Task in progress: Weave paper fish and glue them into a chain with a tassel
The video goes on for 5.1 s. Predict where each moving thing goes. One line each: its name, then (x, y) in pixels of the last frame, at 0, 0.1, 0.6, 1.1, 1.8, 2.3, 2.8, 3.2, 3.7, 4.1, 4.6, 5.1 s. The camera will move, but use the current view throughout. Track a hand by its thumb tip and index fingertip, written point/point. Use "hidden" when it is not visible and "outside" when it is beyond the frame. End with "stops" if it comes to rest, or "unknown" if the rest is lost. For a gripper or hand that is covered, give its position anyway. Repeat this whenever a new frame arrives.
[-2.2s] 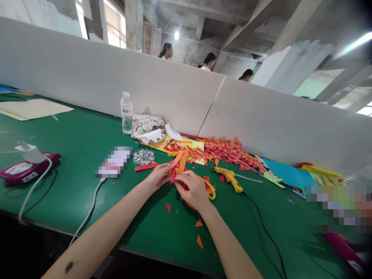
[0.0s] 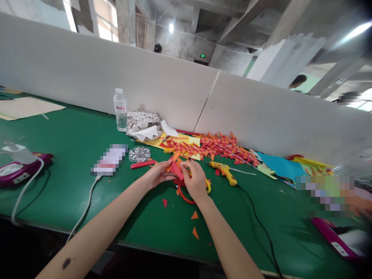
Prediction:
red and orange woven paper strips: (176, 167) (176, 166) (170, 163) (170, 167) (171, 167) (171, 168) (171, 167) (172, 165) stops
left hand: (172, 162)/(176, 164) (171, 161)/(176, 163) (164, 157)/(171, 160) (169, 158)/(172, 162) (167, 155)/(173, 162) (171, 159)/(174, 163) (174, 161)/(173, 163) (175, 162)/(172, 164) (173, 160)/(172, 161) (172, 160)/(172, 161) (174, 161)/(173, 164) (171, 157)/(174, 161)
right hand: (184, 167)/(179, 165) (184, 167)/(180, 165) (173, 176)/(167, 175) (176, 171)/(171, 163) (175, 172)/(172, 167) (173, 173)/(171, 169) (173, 175)/(173, 165) (177, 170)/(173, 168) (185, 168)/(177, 167) (183, 164)/(188, 158) (178, 169)/(185, 160) (179, 170)/(186, 159)

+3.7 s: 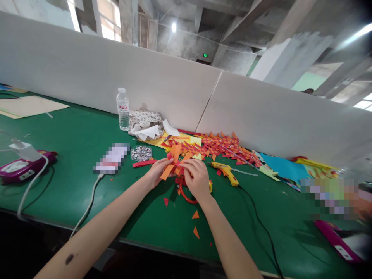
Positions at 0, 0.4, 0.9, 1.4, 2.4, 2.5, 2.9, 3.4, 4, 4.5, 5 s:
left hand: (174, 160)/(174, 160) (174, 159)/(174, 161) (176, 161)/(174, 163) (172, 156)/(175, 160) (178, 166)/(175, 159) (177, 166)/(174, 160) (179, 169)/(177, 163) (178, 162)/(178, 160) (178, 162)/(177, 162) (177, 160)/(176, 160) (178, 164)/(177, 160)
right hand: (187, 168)/(179, 166) (184, 164)/(190, 158) (180, 168)/(186, 160) (180, 169)/(188, 159) (183, 167)/(191, 159) (183, 168)/(191, 159) (183, 169)/(189, 156) (186, 166)/(189, 155) (184, 167)/(186, 160) (181, 172)/(181, 163) (181, 170)/(183, 163)

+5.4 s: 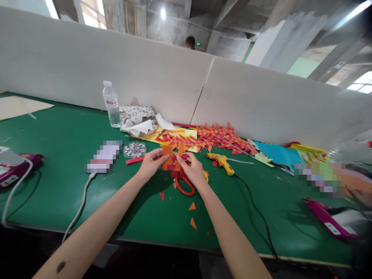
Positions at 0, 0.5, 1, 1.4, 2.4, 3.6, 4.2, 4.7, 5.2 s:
red and orange woven paper strips: (172, 159) (174, 163) (172, 163) (170, 163) hidden (172, 160) (174, 162) (178, 166) (177, 167)
left hand: (171, 155)/(171, 152) (173, 162)/(174, 154) (173, 169)/(173, 158) (171, 167)/(173, 163) unknown
right hand: (179, 158)/(181, 156) (177, 162)/(182, 149) (176, 163)/(179, 154) (175, 166)/(173, 161) unknown

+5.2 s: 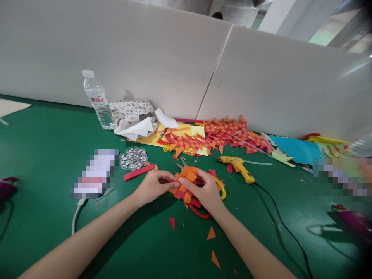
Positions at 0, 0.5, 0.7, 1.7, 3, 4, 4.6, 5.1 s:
red and orange woven paper strips: (187, 184) (183, 181) (182, 179) (183, 175) (173, 180) (180, 176) (184, 187) (185, 183)
left hand: (180, 185)/(178, 185) (180, 177)/(179, 182) (180, 176)/(181, 180) (181, 182)/(179, 178) (177, 175)/(176, 171) (175, 170)/(175, 167) (181, 180)/(182, 179) (180, 176)/(179, 168)
right hand: (182, 180)/(183, 175) (185, 180)/(184, 173) (186, 179)/(186, 172) (187, 176)/(190, 168) (186, 179)/(191, 165) (184, 179)/(188, 172) (182, 184)/(183, 173) (182, 183)/(184, 171)

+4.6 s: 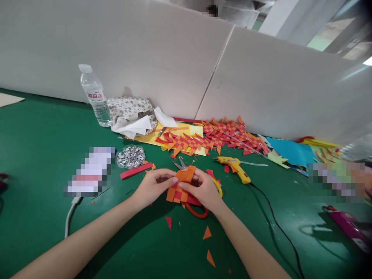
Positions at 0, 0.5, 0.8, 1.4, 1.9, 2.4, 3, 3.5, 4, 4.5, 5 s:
red and orange woven paper strips: (182, 186) (183, 183) (185, 183) (186, 184) (182, 182) (175, 174) (170, 181) (173, 182) (174, 183) stops
left hand: (179, 179)/(180, 179) (177, 175)/(177, 167) (179, 182)/(177, 180) (181, 189)/(176, 183) (181, 186)/(175, 179) (180, 181)/(176, 169) (177, 177)/(176, 173) (177, 177)/(177, 174) (178, 181)/(174, 179) (178, 179)/(172, 178) (178, 178)/(178, 178)
right hand: (180, 184)/(181, 172) (180, 182)/(181, 171) (183, 178)/(189, 167) (186, 174)/(192, 165) (187, 175)/(193, 164) (181, 179)/(188, 164) (184, 178)/(186, 166) (185, 177)/(188, 165) (185, 178)/(190, 162) (187, 175)/(195, 160) (183, 179)/(189, 162)

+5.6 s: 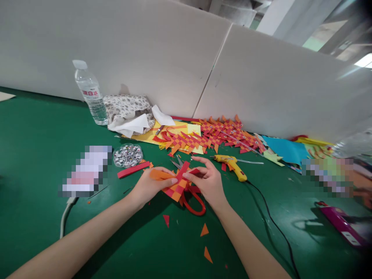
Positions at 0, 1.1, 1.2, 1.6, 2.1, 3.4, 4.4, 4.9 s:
red and orange woven paper strips: (175, 183) (176, 184) (176, 184) (170, 178) (181, 160) (178, 168) (184, 180) (185, 181)
left hand: (178, 179)/(174, 177) (178, 183)/(175, 179) (178, 184)/(176, 180) (175, 178)/(174, 168) (167, 168)/(165, 163) (174, 173)/(168, 170) (177, 180)/(174, 174) (179, 182)/(175, 178)
right hand: (184, 174)/(190, 159) (180, 177)/(187, 161) (181, 176)/(188, 161) (178, 184)/(179, 166) (188, 170)/(196, 160) (183, 172)/(190, 158) (180, 177)/(188, 159) (182, 176)/(189, 158)

